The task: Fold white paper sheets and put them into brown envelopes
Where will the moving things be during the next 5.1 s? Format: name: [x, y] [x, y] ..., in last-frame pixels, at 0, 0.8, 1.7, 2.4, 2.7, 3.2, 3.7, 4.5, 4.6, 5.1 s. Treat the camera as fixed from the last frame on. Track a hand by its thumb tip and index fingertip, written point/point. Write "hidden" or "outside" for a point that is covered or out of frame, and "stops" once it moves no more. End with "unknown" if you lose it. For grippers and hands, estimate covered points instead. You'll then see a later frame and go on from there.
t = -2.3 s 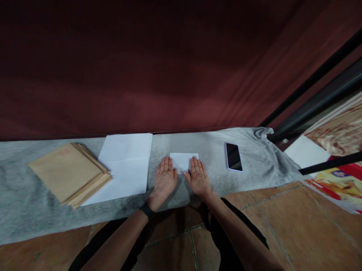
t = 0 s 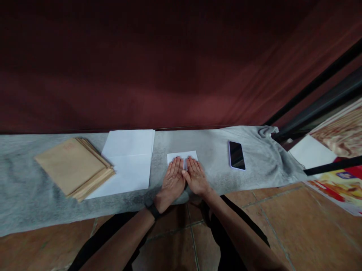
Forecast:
left hand: [182, 175]/[183, 160] [188, 171]/[192, 161] [190, 160]/[192, 151] [191, 177]/[192, 164] [189, 178]/[187, 164] [185, 171]/[187, 157] [187, 171]/[187, 158] [179, 167]/[177, 155] [185, 170]/[185, 158] [186, 169]/[183, 157]
right hand: [183, 172]/[186, 160] [190, 176]/[189, 164] [191, 185]/[190, 173] [189, 167]/[190, 156] [192, 163]/[194, 152] [185, 170]/[187, 158] [190, 169]/[193, 156] [194, 165]/[196, 154] [190, 165]/[190, 155] [189, 164]/[191, 153]

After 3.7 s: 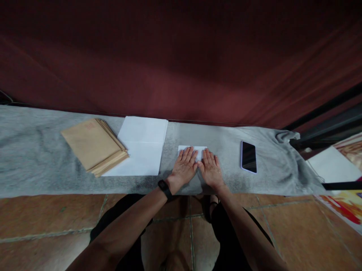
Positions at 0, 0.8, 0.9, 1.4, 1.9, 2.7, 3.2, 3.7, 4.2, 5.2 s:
left hand: [196, 164]/[197, 152] [189, 160]/[188, 147] [195, 163]/[196, 151] [195, 162]/[193, 151] [187, 157]/[182, 146] [194, 166]/[189, 152] [188, 164]/[183, 151] [200, 175]/[199, 161] [205, 181]/[205, 168] [204, 159]/[208, 152]
right hand: [199, 163]/[203, 151] [204, 160]/[207, 150] [201, 159]/[201, 150] [199, 158]/[202, 148] [203, 158]/[208, 148] [199, 167]/[204, 154] [202, 167]/[208, 155] [200, 167]/[202, 155] [201, 160]/[202, 150] [195, 180]/[195, 168]

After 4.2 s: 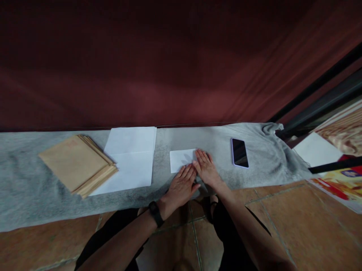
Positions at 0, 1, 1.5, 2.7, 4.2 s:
left hand: [200, 184]/[199, 170] [197, 162]/[200, 154] [186, 159]/[184, 148] [195, 175]/[194, 163] unknown
right hand: [193, 163]/[194, 153] [190, 185]/[188, 172] [197, 176]/[198, 163] [202, 159]/[202, 158] [200, 162]/[198, 158]

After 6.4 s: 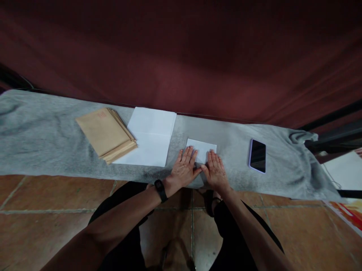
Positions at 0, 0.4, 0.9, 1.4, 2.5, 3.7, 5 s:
left hand: [201, 169]/[197, 151] [200, 168]/[192, 150] [197, 158]/[200, 146] [194, 153]/[192, 141] [193, 162]/[198, 149] [196, 157]/[201, 146] [197, 157]/[194, 145]
right hand: [202, 167]/[209, 153] [205, 167]/[211, 154] [198, 157]/[200, 147] [201, 155]/[208, 145] [194, 161]/[200, 149] [196, 154]/[199, 145] [209, 155]/[213, 147]

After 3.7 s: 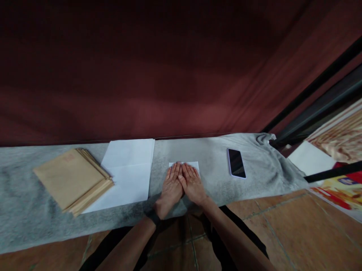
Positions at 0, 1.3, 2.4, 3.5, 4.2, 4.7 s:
left hand: [181, 180]/[184, 167] [181, 180]/[176, 168] [182, 183]/[180, 169] [185, 192]/[183, 176] [188, 190]/[189, 174] [185, 181]/[183, 168]
right hand: [180, 177]/[182, 166] [193, 174]/[196, 165] [190, 177]/[195, 166] [188, 189]/[192, 173] [187, 184]/[186, 172] [186, 178]/[187, 166]

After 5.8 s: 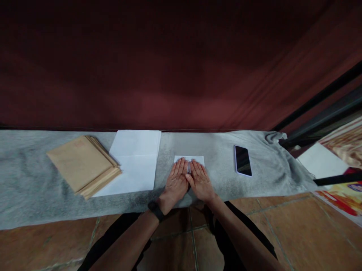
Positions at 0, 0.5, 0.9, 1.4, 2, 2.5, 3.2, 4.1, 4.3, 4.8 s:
left hand: [185, 176]/[188, 161] [182, 176]/[178, 162] [191, 186]/[187, 169] [191, 191]/[182, 171] [200, 203]/[192, 179] [195, 188]/[191, 172] [186, 170]/[181, 157] [184, 170]/[180, 157] [183, 170]/[178, 157] [184, 173]/[177, 159]
right hand: [187, 176]/[189, 163] [194, 177]/[199, 163] [193, 182]/[195, 167] [199, 185]/[202, 169] [196, 190]/[195, 174] [195, 184]/[193, 170] [194, 171]/[197, 159] [189, 170]/[194, 157] [192, 170]/[197, 158] [197, 172]/[203, 160]

